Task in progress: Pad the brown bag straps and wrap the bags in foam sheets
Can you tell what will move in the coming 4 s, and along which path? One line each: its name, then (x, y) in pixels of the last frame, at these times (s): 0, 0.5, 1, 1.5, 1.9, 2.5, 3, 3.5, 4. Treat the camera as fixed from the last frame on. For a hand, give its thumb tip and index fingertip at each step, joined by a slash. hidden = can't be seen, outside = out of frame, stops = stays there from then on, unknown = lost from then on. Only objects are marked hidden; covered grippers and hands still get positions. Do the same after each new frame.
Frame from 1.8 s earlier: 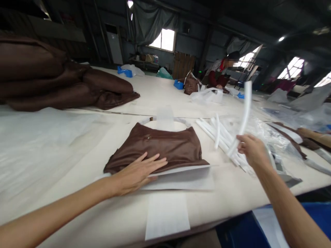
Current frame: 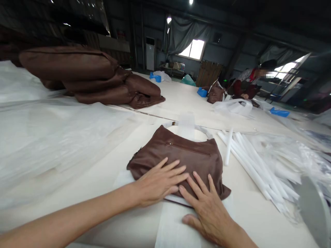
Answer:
white foam wrapping strip: (176, 226) (184, 125) (190, 123) (189, 158) (187, 162) (188, 172) (188, 173) (186, 175) (183, 171)
left hand: (177, 188)/(189, 175) (175, 189)/(186, 178) (174, 186)/(182, 179) (173, 186)/(172, 160) (168, 184)/(176, 180) (173, 197)/(179, 187) (172, 195)/(179, 187) (162, 209)/(181, 188) (178, 176)/(173, 178)
right hand: (185, 222)/(179, 190) (192, 128)/(193, 129) (193, 118)/(194, 118) (194, 170)/(184, 163) (185, 185)/(177, 171) outside/(189, 227) outside/(173, 243) (186, 188)/(189, 192) (187, 173)/(193, 179)

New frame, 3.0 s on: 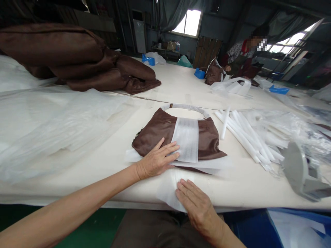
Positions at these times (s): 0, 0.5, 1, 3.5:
left hand: (172, 164)/(178, 157) (164, 173)/(180, 156) (176, 148)/(172, 151) (177, 139)/(168, 145)
right hand: (188, 201)/(175, 194) (184, 154)/(186, 159) (185, 146)/(190, 150) (299, 193)/(297, 203)

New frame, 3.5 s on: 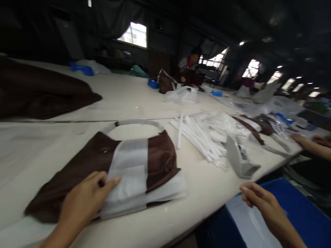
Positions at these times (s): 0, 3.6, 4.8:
white foam wrapping strip: (128, 176) (127, 181) (124, 182)
left hand: (118, 176)/(103, 192) (115, 181)/(101, 191) (112, 181)/(104, 191)
right hand: (238, 186)/(240, 194) (178, 204)/(189, 214) (136, 160)/(143, 166)

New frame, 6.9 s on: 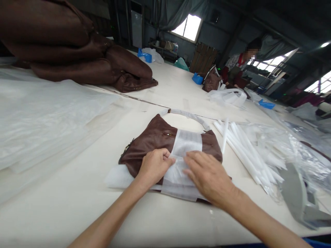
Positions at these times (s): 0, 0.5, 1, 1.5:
left hand: (173, 160)/(168, 165) (170, 156)/(163, 162) (193, 153)/(193, 139) (191, 154)/(191, 140)
right hand: (184, 168)/(185, 157) (184, 179)/(187, 150) (190, 158)/(195, 139) (190, 158)/(193, 142)

